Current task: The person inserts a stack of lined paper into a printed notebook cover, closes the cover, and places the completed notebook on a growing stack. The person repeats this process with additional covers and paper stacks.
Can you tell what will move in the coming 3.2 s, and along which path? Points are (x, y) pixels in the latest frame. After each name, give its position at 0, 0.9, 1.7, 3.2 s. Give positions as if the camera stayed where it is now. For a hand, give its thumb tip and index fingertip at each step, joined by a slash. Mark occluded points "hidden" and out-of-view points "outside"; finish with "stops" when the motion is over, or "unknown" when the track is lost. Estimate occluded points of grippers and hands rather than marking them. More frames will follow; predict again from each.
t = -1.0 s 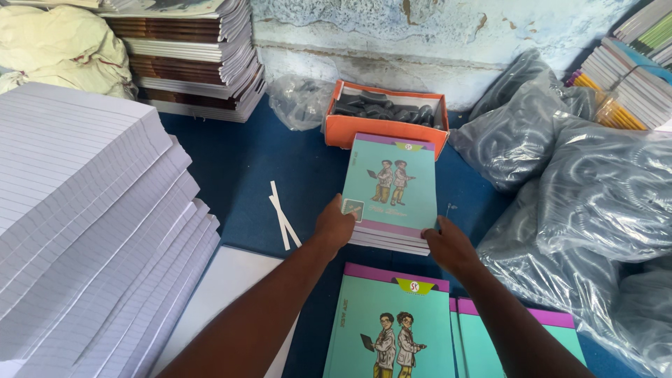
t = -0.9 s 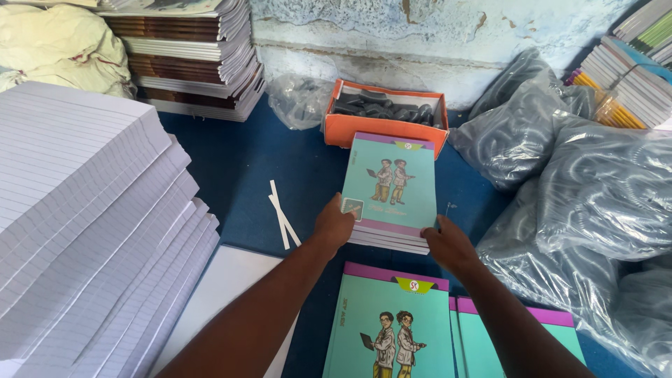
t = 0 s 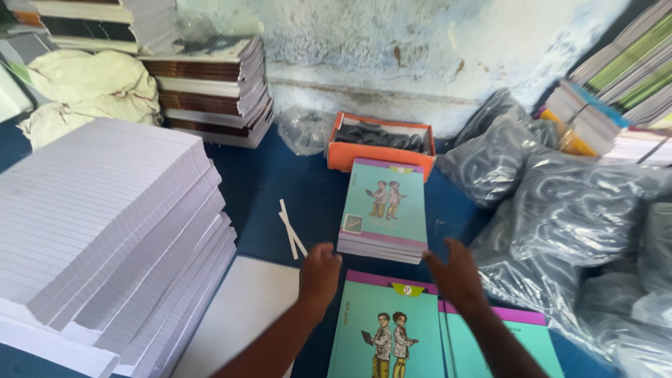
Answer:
left hand: (339, 256)/(333, 245) outside/(341, 359) outside/(344, 366) (100, 230)/(105, 210)
right hand: (426, 253)/(447, 240) (399, 365)/(412, 347) outside/(412, 368) (388, 374)/(398, 356)

